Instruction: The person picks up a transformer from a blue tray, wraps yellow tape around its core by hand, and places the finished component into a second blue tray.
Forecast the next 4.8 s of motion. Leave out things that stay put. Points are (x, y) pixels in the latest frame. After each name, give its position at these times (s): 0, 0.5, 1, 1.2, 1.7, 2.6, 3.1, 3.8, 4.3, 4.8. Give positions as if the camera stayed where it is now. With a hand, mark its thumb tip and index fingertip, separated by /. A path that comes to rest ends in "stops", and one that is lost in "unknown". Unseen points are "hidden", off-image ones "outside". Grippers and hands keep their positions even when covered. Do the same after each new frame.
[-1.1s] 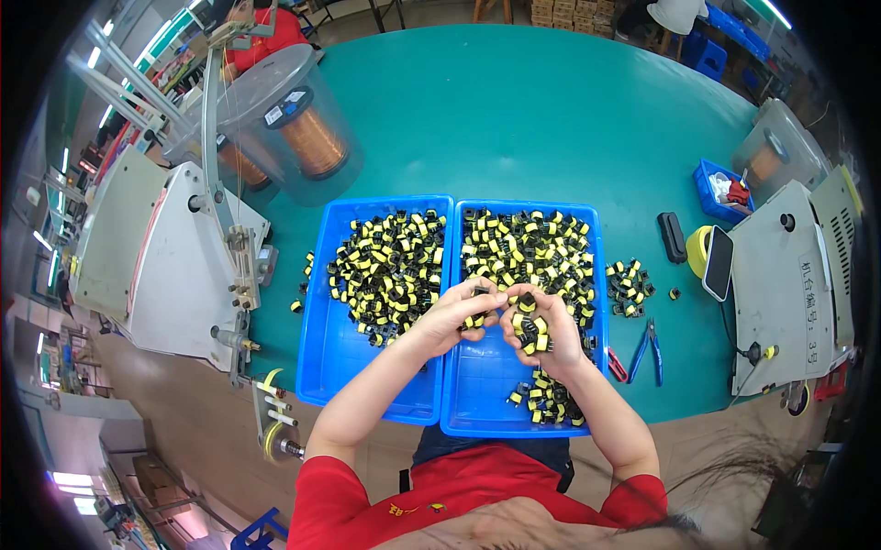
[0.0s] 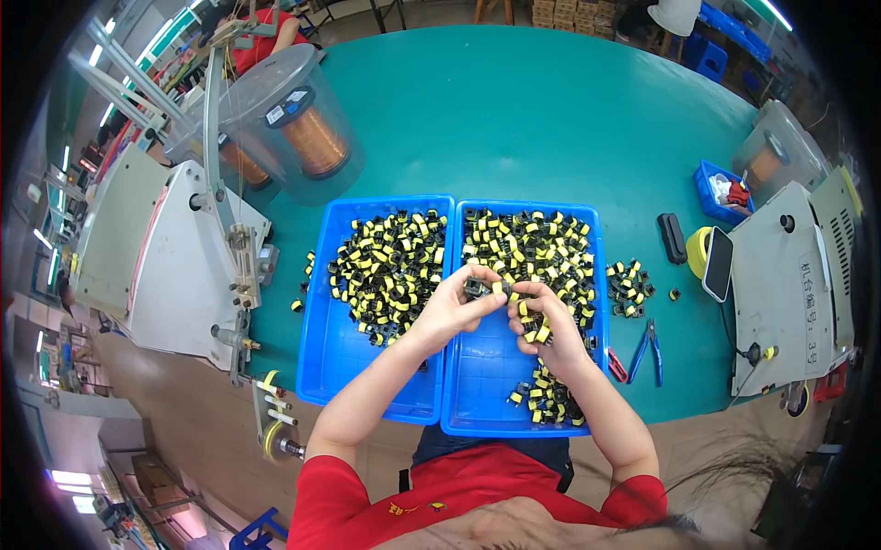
yellow-taped black transformer: hidden hidden (513, 308) (501, 300) (482, 309) (479, 301) (476, 305) (477, 293) (484, 298) hidden
left hand: (499, 293)/(497, 282) (420, 265)/(407, 253) (510, 320)/(510, 297) (505, 312)/(507, 284) (508, 314)/(506, 295) (499, 307)/(494, 283) (479, 283)/(494, 273) (502, 300)/(501, 288) (511, 310)/(509, 286) (500, 295)/(510, 287)
right hand: (533, 300)/(516, 287) (528, 293)/(507, 301) (522, 296)/(509, 278) (530, 293)/(508, 289) (531, 295)/(512, 291) (527, 289)/(519, 285) (512, 302)/(518, 276) (505, 315)/(516, 277) stops

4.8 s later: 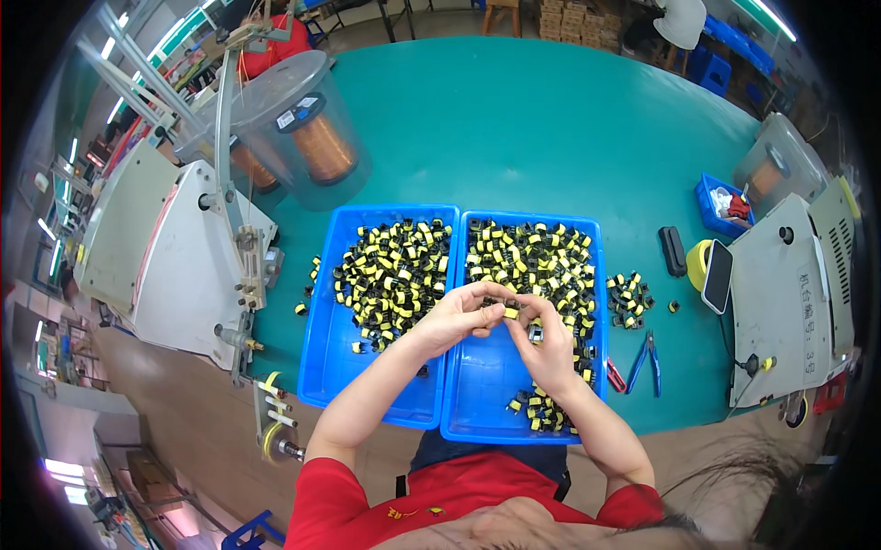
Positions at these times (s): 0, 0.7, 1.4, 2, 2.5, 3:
left hand: (502, 304)/(512, 297) (309, 265)/(301, 259) (501, 302)/(499, 308) (501, 298)/(509, 289) (506, 307)/(514, 303) (501, 298)/(516, 297)

